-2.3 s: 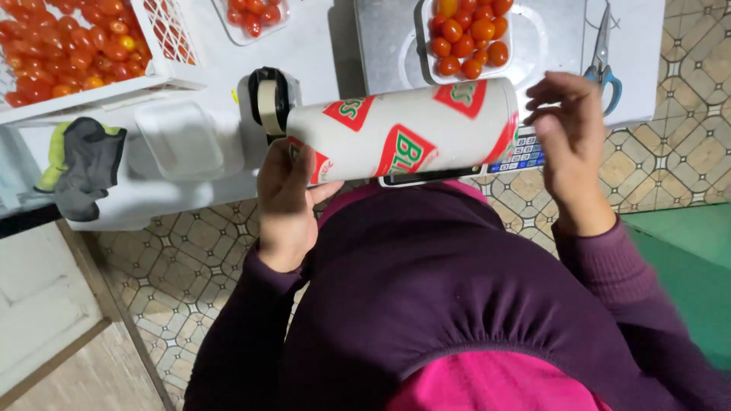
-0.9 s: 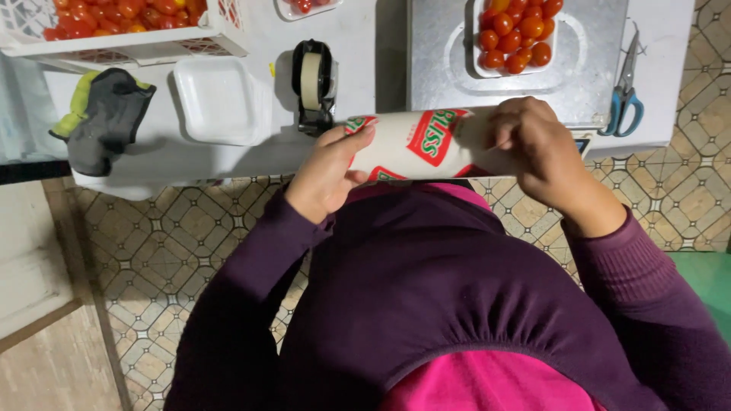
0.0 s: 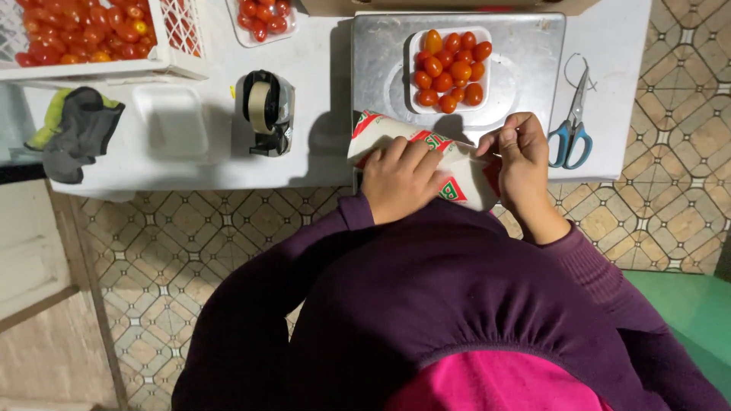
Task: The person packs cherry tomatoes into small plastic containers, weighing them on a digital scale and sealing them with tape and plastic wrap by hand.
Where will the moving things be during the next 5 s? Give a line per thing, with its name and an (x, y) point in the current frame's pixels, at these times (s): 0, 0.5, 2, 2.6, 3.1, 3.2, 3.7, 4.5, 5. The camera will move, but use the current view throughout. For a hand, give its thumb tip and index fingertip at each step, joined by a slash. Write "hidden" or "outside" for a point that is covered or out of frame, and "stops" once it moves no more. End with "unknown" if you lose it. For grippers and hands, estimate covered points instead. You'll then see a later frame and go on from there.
Bliss plastic wrap roll: (425, 161) (412, 165) (433, 168) (340, 124) (392, 183) (413, 189) (457, 187) (449, 178) (448, 177)
left hand: (446, 170)/(436, 159) (422, 161)/(409, 162) (412, 172)/(417, 168) (309, 103)/(317, 98) (373, 173)/(385, 170) (398, 174)/(399, 176) (464, 178)/(469, 82) (481, 159)/(480, 77) (481, 160)/(485, 88)
right hand: (509, 124)/(502, 128) (489, 113)/(483, 117) (509, 137)/(507, 144) (353, 193)/(357, 198) (380, 219)/(353, 221) (435, 126)/(422, 114) (460, 155)/(432, 160) (477, 154)/(460, 143) (500, 141)/(487, 129)

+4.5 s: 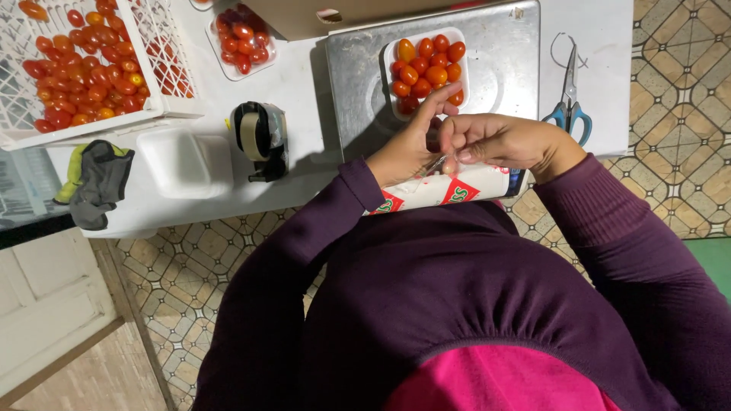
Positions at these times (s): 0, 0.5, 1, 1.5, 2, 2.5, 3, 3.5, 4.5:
Bliss plastic wrap roll: (436, 185) (436, 184) (423, 183) (411, 178) (415, 178) (413, 160) (413, 159) (422, 175) (434, 175)
white tray of cherry tomatoes: (426, 73) (426, 73) (426, 73) (426, 73) (426, 73) (426, 73) (426, 73) (426, 73) (437, 116)
left hand: (465, 162)/(454, 82) (466, 162)/(461, 91) (459, 158)/(459, 77) (412, 175)/(381, 167) (407, 175)/(395, 180) (365, 159)/(367, 167) (451, 197)/(434, 191) (457, 214)/(482, 201) (468, 214)/(493, 199)
right hand: (460, 158)/(442, 149) (480, 143)/(465, 133) (451, 180)/(451, 159) (424, 155)/(443, 179) (431, 150)/(437, 173) (448, 174)/(448, 168) (438, 185)/(437, 184) (479, 36)/(465, 33) (468, 69)/(464, 70)

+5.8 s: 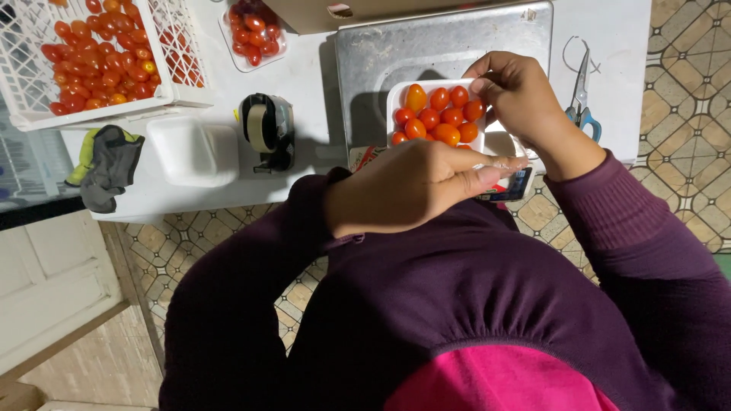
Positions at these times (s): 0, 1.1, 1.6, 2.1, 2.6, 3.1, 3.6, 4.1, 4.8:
Bliss plastic wrap roll: (429, 172) (435, 176) (429, 175) (422, 180) (428, 177) (407, 176) (414, 173) (401, 160) (430, 74)
white tray of cherry tomatoes: (437, 121) (431, 144) (428, 143) (427, 144) (423, 157) (415, 166) (428, 163) (423, 153) (439, 109)
left hand: (493, 178)/(524, 167) (437, 66)/(459, 65) (436, 63)/(460, 62) (427, 73)/(414, 101) (413, 109)/(407, 123) (413, 132)/(411, 140) (380, 123)/(406, 125) (401, 116)/(434, 123) (394, 60)/(441, 68)
right hand: (475, 82)/(467, 84) (473, 92)/(448, 92) (484, 46)/(488, 63) (487, 53)/(480, 77) (471, 101)/(460, 103) (458, 113)/(449, 129) (475, 116)/(470, 142) (483, 106)/(481, 147) (507, 60)/(505, 56)

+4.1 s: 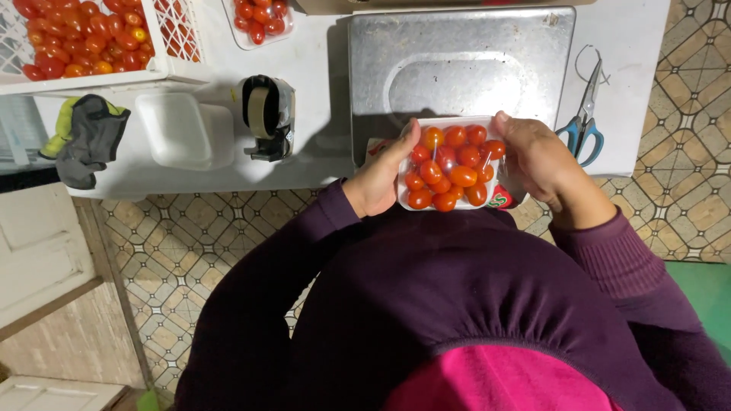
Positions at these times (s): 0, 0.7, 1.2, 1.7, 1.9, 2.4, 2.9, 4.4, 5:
Bliss plastic wrap roll: (441, 177) (456, 82) (435, 80) stops
white tray of cherry tomatoes: (450, 163) (463, 120) (453, 140) (450, 148) (446, 155) (439, 167) (440, 169) (433, 165) (430, 164)
blue-handled scissors: (585, 114) (585, 114) (585, 114) (585, 114) (585, 114) (585, 114) (585, 114) (573, 144) (500, 113)
left hand: (424, 119)/(453, 127) (424, 61)/(468, 72) (427, 82)/(458, 105) (420, 87)/(454, 107) (422, 97)/(454, 114) (420, 124)/(440, 134) (370, 133)/(401, 160) (419, 112)/(440, 115) (416, 113)/(429, 116)
right hand: (505, 113)/(496, 155) (528, 67)/(528, 61) (576, 128)/(516, 159) (544, 66)/(469, 84) (491, 83)/(458, 102) (460, 116)/(447, 128) (455, 120)/(442, 135) (575, 167)/(590, 125) (518, 117)/(496, 99)

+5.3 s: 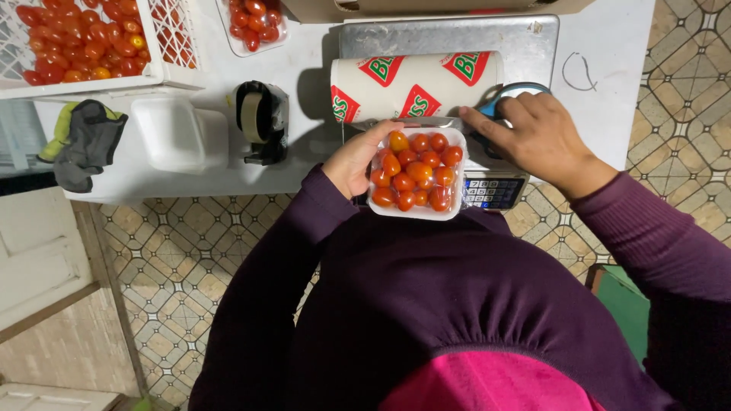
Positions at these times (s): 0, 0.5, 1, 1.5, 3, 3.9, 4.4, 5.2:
white tray of cherry tomatoes: (417, 172) (407, 172) (414, 202) (407, 192) (427, 176) (413, 189) stops
blue-handled scissors: (468, 119) (414, 117) (359, 130) (531, 95) (496, 103) stops
left hand: (408, 120)/(405, 131) (398, 123)/(405, 143) (415, 140)/(428, 171) (376, 146)/(394, 152) (342, 146)/(399, 140) (378, 140)/(410, 148) (379, 141)/(410, 148) (373, 145)/(402, 151)
right hand: (486, 125)/(467, 110) (440, 115)/(410, 104) (377, 137)/(355, 122) (533, 131)/(543, 100) (474, 140)/(460, 140) (441, 161)/(423, 159) (467, 116)/(473, 115) (449, 163)/(449, 149)

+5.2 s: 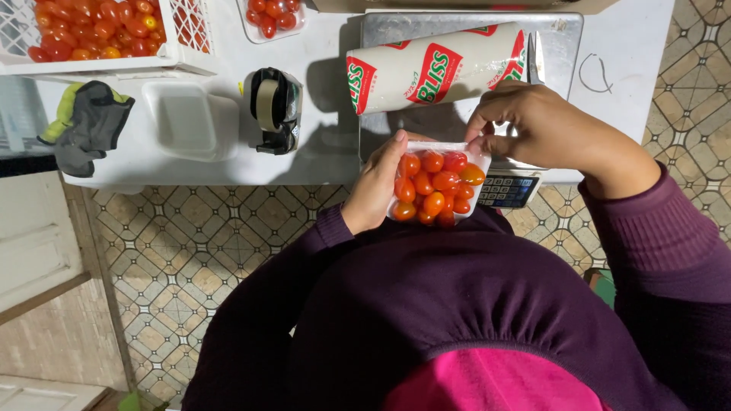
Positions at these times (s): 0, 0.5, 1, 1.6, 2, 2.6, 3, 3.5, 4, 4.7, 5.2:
white tray of cherry tomatoes: (437, 184) (440, 185) (455, 192) (444, 185) (456, 195) (439, 192) (438, 193) (436, 197) (430, 195) (394, 160) (440, 164)
left hand: (394, 135)/(421, 143) (397, 138)/(424, 143) (399, 151)/(439, 167) (454, 184)/(445, 154) (456, 206)/(454, 175) (417, 143)/(418, 143) (412, 129)/(415, 133) (408, 158)/(408, 161) (449, 165)/(476, 161) (382, 113)/(393, 123) (377, 146)/(412, 145)
right hand: (472, 156)/(472, 142) (474, 132)/(457, 137) (455, 114)/(458, 128) (451, 146)/(465, 157) (460, 116)/(470, 131) (437, 116)/(437, 135) (434, 126)/(433, 147) (423, 162)/(414, 172) (413, 174)/(397, 181) (433, 133)/(433, 144) (473, 120)/(453, 124)

